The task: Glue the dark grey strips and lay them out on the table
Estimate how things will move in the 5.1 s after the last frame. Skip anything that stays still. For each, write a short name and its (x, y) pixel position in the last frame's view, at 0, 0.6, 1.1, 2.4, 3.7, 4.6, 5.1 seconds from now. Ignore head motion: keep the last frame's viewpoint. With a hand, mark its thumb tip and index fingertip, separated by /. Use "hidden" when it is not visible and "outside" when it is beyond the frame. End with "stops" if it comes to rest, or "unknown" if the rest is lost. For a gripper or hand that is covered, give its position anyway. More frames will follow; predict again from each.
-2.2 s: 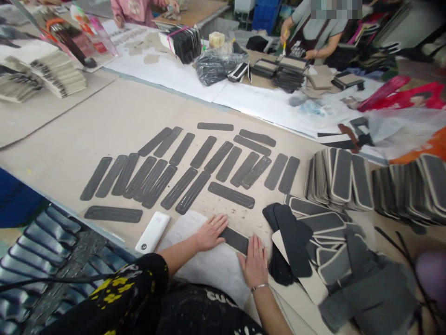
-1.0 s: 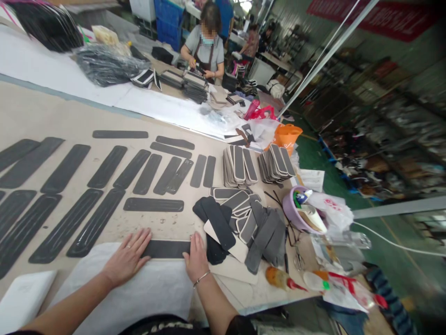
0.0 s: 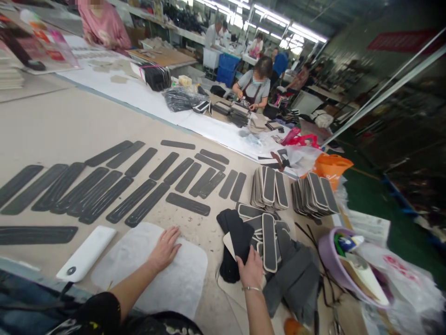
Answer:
dark grey strip: (188, 177) (188, 177) (188, 177) (182, 193) (185, 245) stops
beige backing piece: (240, 261) (236, 258) (183, 248) (186, 237) stops
left hand: (179, 244)/(181, 232) (178, 245)/(180, 235) (164, 204)/(166, 206) (171, 187)/(170, 190) (164, 225)/(162, 228) stops
right hand: (242, 255)/(253, 247) (243, 250)/(249, 249) (199, 269)/(192, 265) (211, 234)/(216, 228) (204, 261)/(205, 263) stops

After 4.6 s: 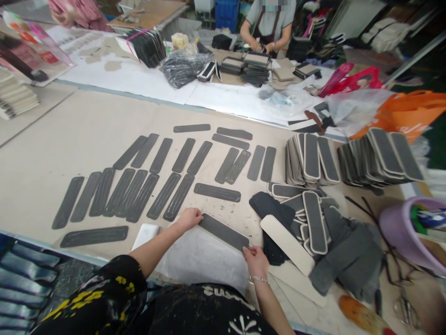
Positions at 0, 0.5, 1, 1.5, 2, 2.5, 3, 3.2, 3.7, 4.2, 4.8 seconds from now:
left hand: (201, 218)/(199, 221) (200, 218)/(199, 221) (200, 218)/(197, 221) (199, 220)/(197, 218) (198, 220)/(197, 219) (198, 221)/(197, 219) (198, 221)/(197, 219) (198, 220)/(197, 219) (198, 220)/(198, 219) (231, 257)/(237, 239) (209, 228)/(213, 213)
right hand: (245, 247)/(248, 249) (245, 247)/(248, 248) (245, 247)/(248, 248) (245, 247)/(248, 249) (246, 246)/(247, 248) (246, 247)/(247, 249) (235, 248)/(237, 240) (203, 250)/(206, 229) (234, 252)/(241, 235) stops

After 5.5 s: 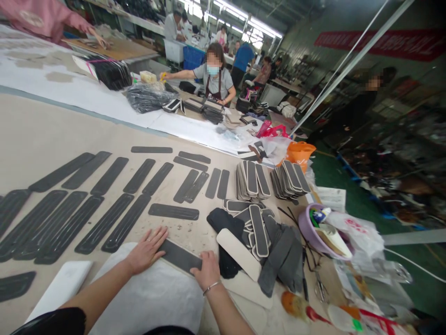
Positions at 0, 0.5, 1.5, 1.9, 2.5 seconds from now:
dark grey strip: (181, 258) (215, 252) (232, 254) (262, 230) (260, 230)
beige backing piece: (181, 258) (217, 253) (234, 254) (262, 229) (260, 230)
left hand: (165, 252)/(169, 234) (165, 255)/(165, 239) (174, 258)/(171, 244) stops
right hand: (195, 271)/(199, 259) (227, 269)/(228, 269) (248, 270)/(247, 263) (266, 243)/(269, 236) (246, 259)/(248, 249)

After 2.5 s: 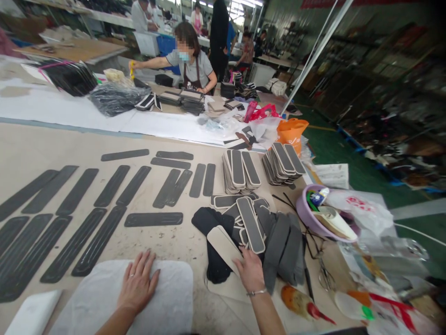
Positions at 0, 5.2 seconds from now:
beige backing piece: (229, 252) (176, 253)
left hand: (156, 271)/(154, 254) (62, 213)/(68, 212)

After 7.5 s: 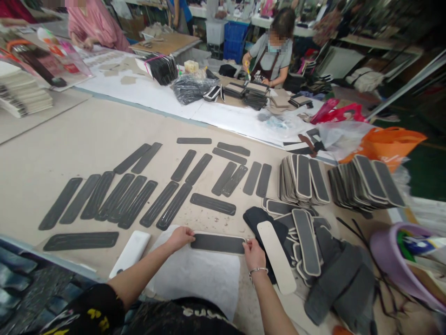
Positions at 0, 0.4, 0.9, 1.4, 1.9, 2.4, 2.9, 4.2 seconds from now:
left hand: (193, 240)/(193, 239) (192, 237)/(190, 231) (192, 240)/(193, 235) (192, 238)/(194, 237) (200, 246)/(202, 247) (203, 238)/(202, 238) (192, 237)/(192, 235) (192, 236)/(191, 235)

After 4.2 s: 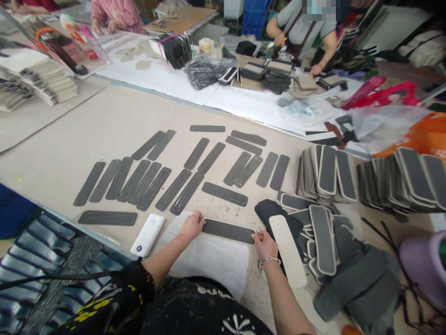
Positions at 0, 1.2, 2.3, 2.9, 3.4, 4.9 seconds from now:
beige backing piece: (229, 230) (229, 230) (229, 230) (229, 230) (229, 230) (229, 239)
left hand: (203, 222)/(201, 221) (203, 222)/(202, 221) (203, 221)/(202, 221) (200, 221)/(201, 220) (240, 253)/(241, 234) (212, 237)/(214, 221)
right hand: (254, 235)/(256, 234) (255, 235)/(256, 234) (202, 242)/(208, 223) (238, 242)/(250, 230) (238, 243)/(250, 230) (243, 239)/(252, 223)

